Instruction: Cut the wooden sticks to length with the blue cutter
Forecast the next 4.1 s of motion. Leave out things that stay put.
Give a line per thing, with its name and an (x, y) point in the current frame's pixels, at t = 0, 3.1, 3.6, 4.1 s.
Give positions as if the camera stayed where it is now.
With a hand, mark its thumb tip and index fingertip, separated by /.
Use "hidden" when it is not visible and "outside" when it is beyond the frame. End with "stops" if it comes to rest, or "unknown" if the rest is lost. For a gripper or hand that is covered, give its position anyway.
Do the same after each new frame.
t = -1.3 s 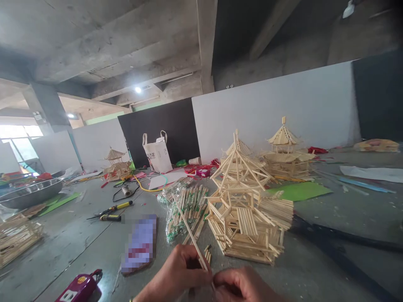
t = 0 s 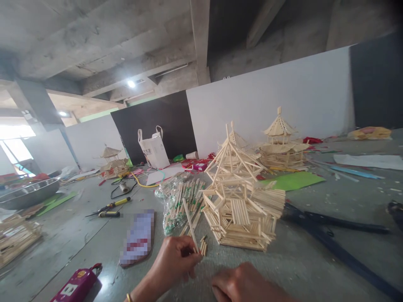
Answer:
blue cutter: (324, 232) hidden hidden (226, 247)
wooden sticks: (192, 231) (191, 217) (191, 226) (186, 221)
left hand: (201, 255)/(199, 261) (190, 248)/(190, 260) (186, 253)/(185, 265) (183, 252)/(180, 260)

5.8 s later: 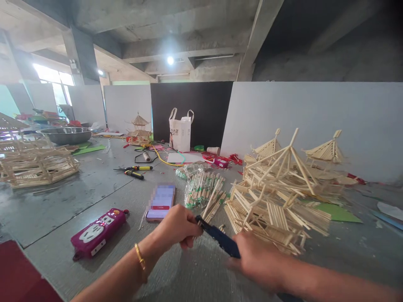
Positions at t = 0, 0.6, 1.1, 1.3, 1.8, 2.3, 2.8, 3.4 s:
blue cutter: (227, 243) (232, 271) (234, 277) (234, 277) (238, 273) (248, 268) (250, 267) (244, 266)
wooden sticks: (207, 211) (206, 241) (208, 247) (209, 247) (211, 245) (216, 243) stops
left hand: (202, 233)/(197, 237) (201, 260)/(198, 269) (207, 269)/(203, 274) (206, 268)/(203, 272) (209, 264)/(203, 271) (218, 260)/(211, 272) (221, 259)/(210, 273) (215, 259)/(212, 273)
right hand: (234, 263)/(236, 261) (235, 293)/(255, 301) outside outside outside (254, 286)/(272, 293) (249, 282)/(276, 291) (251, 290)/(274, 301)

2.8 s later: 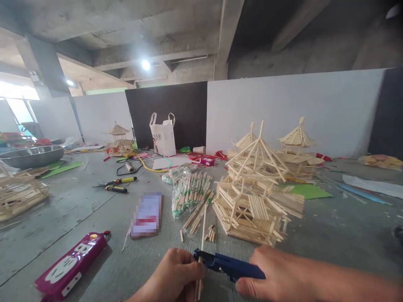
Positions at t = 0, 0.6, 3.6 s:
blue cutter: (237, 268) (232, 269) (318, 227)
wooden sticks: (202, 252) (201, 251) (216, 234)
left hand: (208, 267)/(198, 286) (203, 269)/(199, 286) (211, 250)/(212, 253)
right hand: (236, 287)/(263, 288) (242, 293)/(264, 299) (327, 238)/(331, 233)

